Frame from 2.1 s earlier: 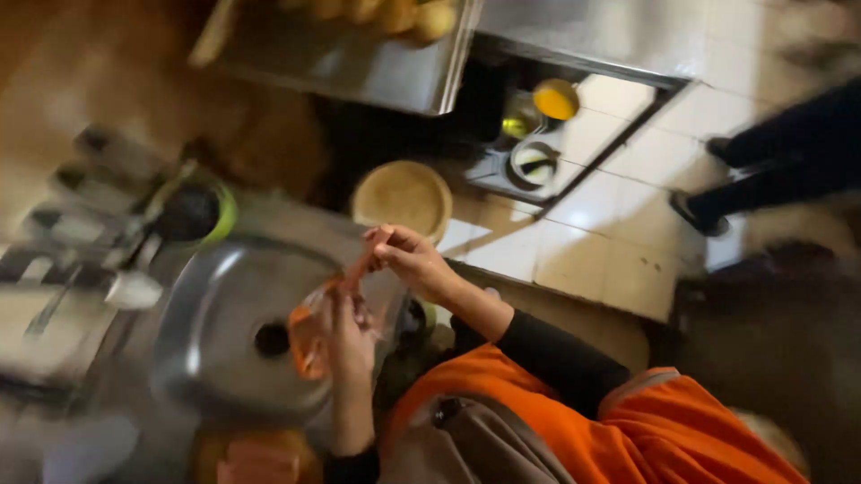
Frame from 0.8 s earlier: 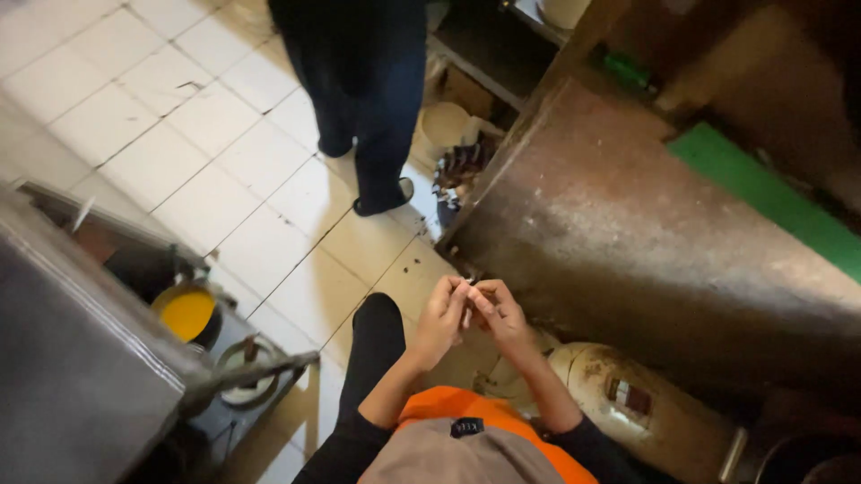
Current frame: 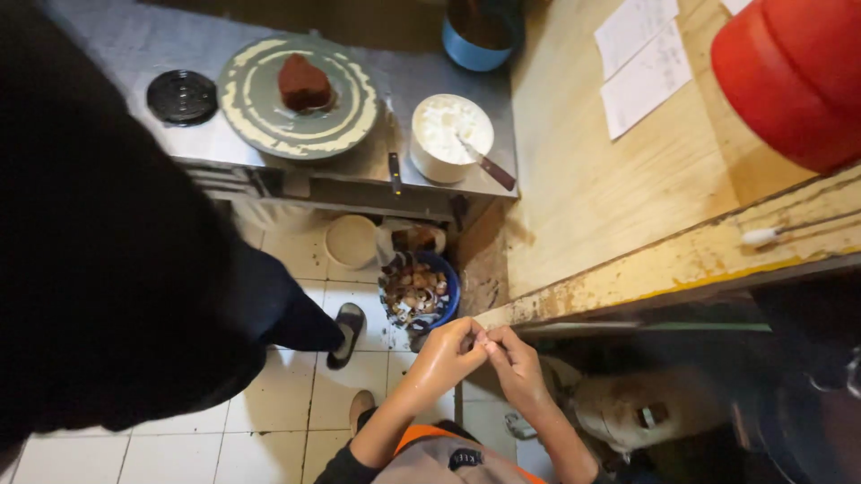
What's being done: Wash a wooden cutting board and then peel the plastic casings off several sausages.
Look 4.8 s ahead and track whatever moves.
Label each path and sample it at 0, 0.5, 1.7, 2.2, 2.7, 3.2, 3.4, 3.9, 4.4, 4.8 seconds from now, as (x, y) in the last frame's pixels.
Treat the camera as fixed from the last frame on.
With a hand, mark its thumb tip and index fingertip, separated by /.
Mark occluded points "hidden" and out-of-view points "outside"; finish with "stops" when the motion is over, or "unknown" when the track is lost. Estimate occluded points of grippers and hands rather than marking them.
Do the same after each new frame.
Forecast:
pink sausage: (482, 340) (487, 303) (455, 241) (453, 248) (448, 246) (431, 254) (443, 241) (439, 247) (471, 217) (515, 239)
left hand: (485, 347)/(479, 346) (478, 300)/(483, 303) (454, 232)/(460, 236) (451, 239)/(441, 249) (448, 251)/(438, 262) (439, 246)/(436, 258) (436, 237)/(438, 245) (442, 251)/(420, 257) (429, 199)/(416, 217) (470, 247)/(466, 262)
right hand: (489, 349)/(484, 347) (498, 310)/(489, 314) (467, 245)/(456, 262) (450, 250)/(456, 266) (441, 239)/(456, 260) (441, 249)/(444, 244) (444, 250)/(444, 247) (439, 245)/(435, 247) (483, 222)/(483, 210) (533, 216)/(538, 197)

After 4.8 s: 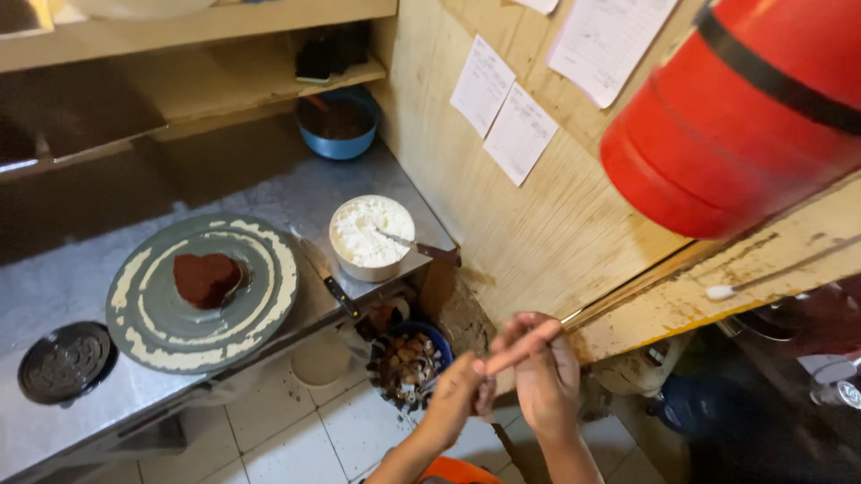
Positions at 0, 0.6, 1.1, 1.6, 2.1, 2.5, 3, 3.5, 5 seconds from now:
pink sausage: (519, 350) (728, 463) outside outside outside outside outside outside outside
left hand: (477, 364)/(481, 379) (666, 478)/(640, 476) outside outside outside outside outside outside outside
right hand: (535, 342)/(525, 317) (810, 469)/(768, 435) outside outside outside outside outside outside outside

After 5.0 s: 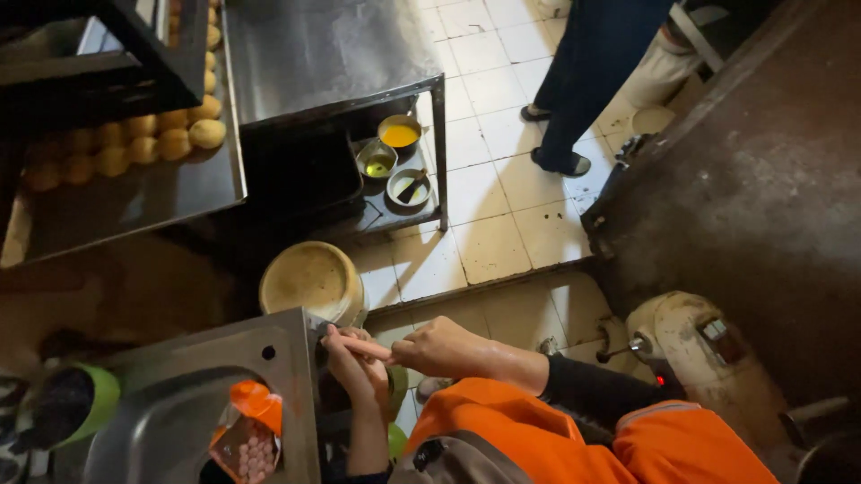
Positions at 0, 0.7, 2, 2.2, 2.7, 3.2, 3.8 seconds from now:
pink sausage: (363, 347) (382, 316) (294, 338) (252, 373) (332, 328) (415, 250) (387, 252)
clear plastic sausage casing: (387, 355) (418, 321) (342, 324) (397, 284) (361, 334) (422, 222) hidden
left hand: (327, 332)/(343, 342) (344, 298)/(363, 310) (277, 321)/(286, 339) (207, 369)/(249, 372) (312, 324)/(338, 320) (409, 258)/(416, 253) (387, 251)/(393, 258)
right hand: (398, 361)/(403, 355) (424, 325)/(425, 323) (418, 316)/(412, 326) (417, 295)/(397, 292) (377, 322)/(403, 332) (418, 287)/(403, 286) (407, 277)/(414, 294)

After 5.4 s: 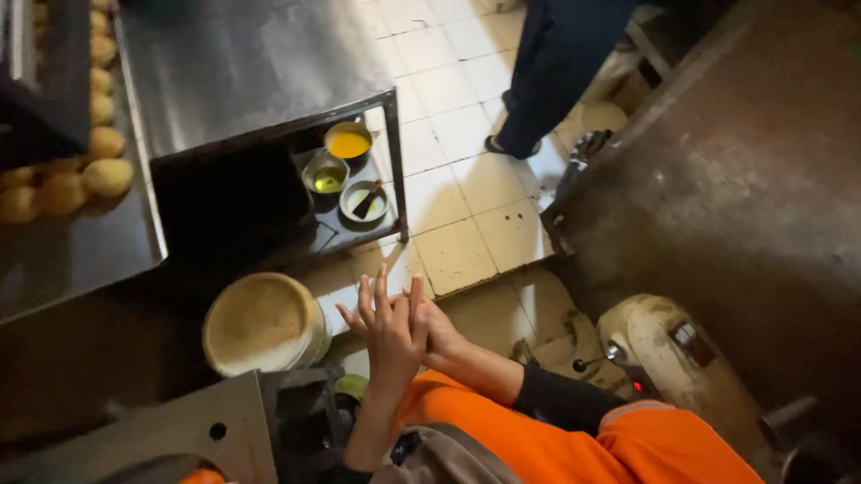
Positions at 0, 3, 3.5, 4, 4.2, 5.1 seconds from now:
left hand: (427, 306)/(412, 297) outside (506, 365)/(483, 325) (594, 252)/(596, 244) (636, 262)/(641, 248) (638, 198)/(640, 201)
right hand: (407, 276)/(398, 300) (456, 388)/(447, 387) (468, 327)/(465, 335) (588, 237)/(583, 234) (620, 246)/(609, 241) (618, 240)/(613, 231)

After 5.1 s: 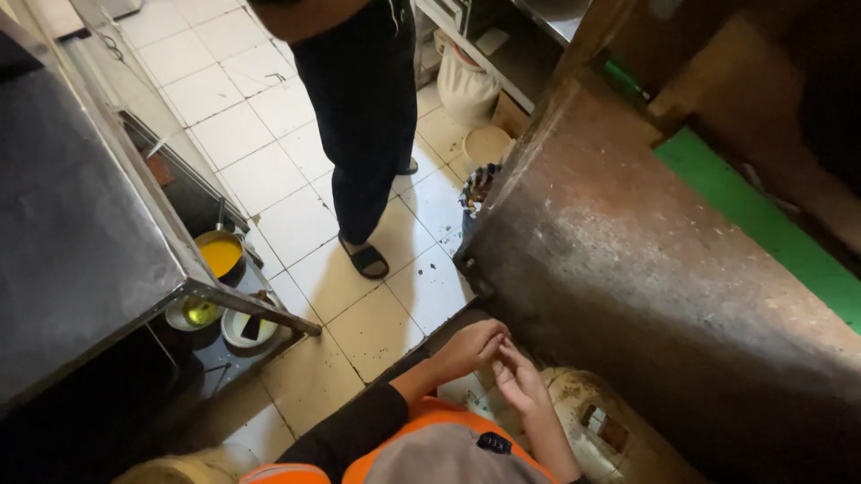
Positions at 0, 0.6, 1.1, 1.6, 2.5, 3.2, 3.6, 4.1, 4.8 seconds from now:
left hand: (498, 342)/(503, 337) (506, 373)/(519, 359) (485, 359)/(510, 344) (434, 227)/(445, 229) (499, 160)/(501, 149) (458, 125)/(466, 129) (436, 92)/(441, 91) (427, 103)/(433, 104) (328, 323)/(336, 322)
right hand: (504, 351)/(498, 338) (515, 371)/(522, 369) (502, 359)/(507, 348) (529, 350)/(525, 345) (562, 409)/(554, 405) (439, 226)/(441, 212) (402, 303)/(401, 291) (397, 325)/(389, 317) outside

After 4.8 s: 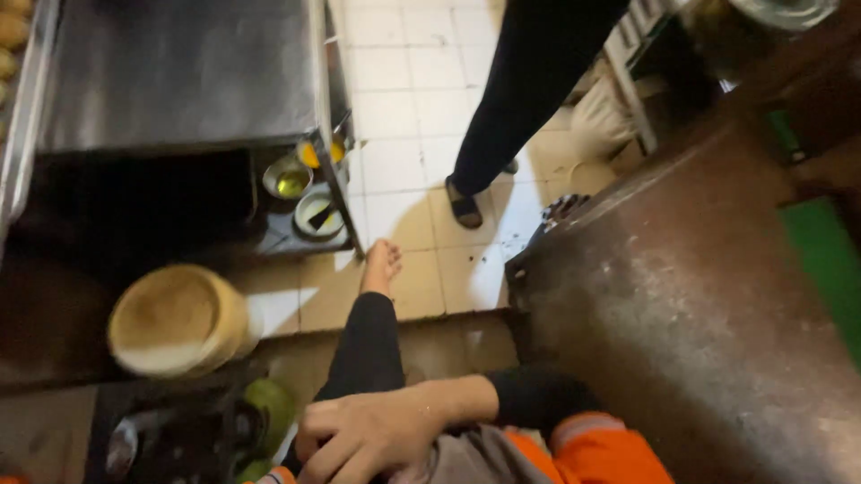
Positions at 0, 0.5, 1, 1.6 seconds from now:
left hand: (386, 242)/(393, 245) (260, 281)/(268, 278) (225, 318)/(230, 313) (282, 299)/(292, 299)

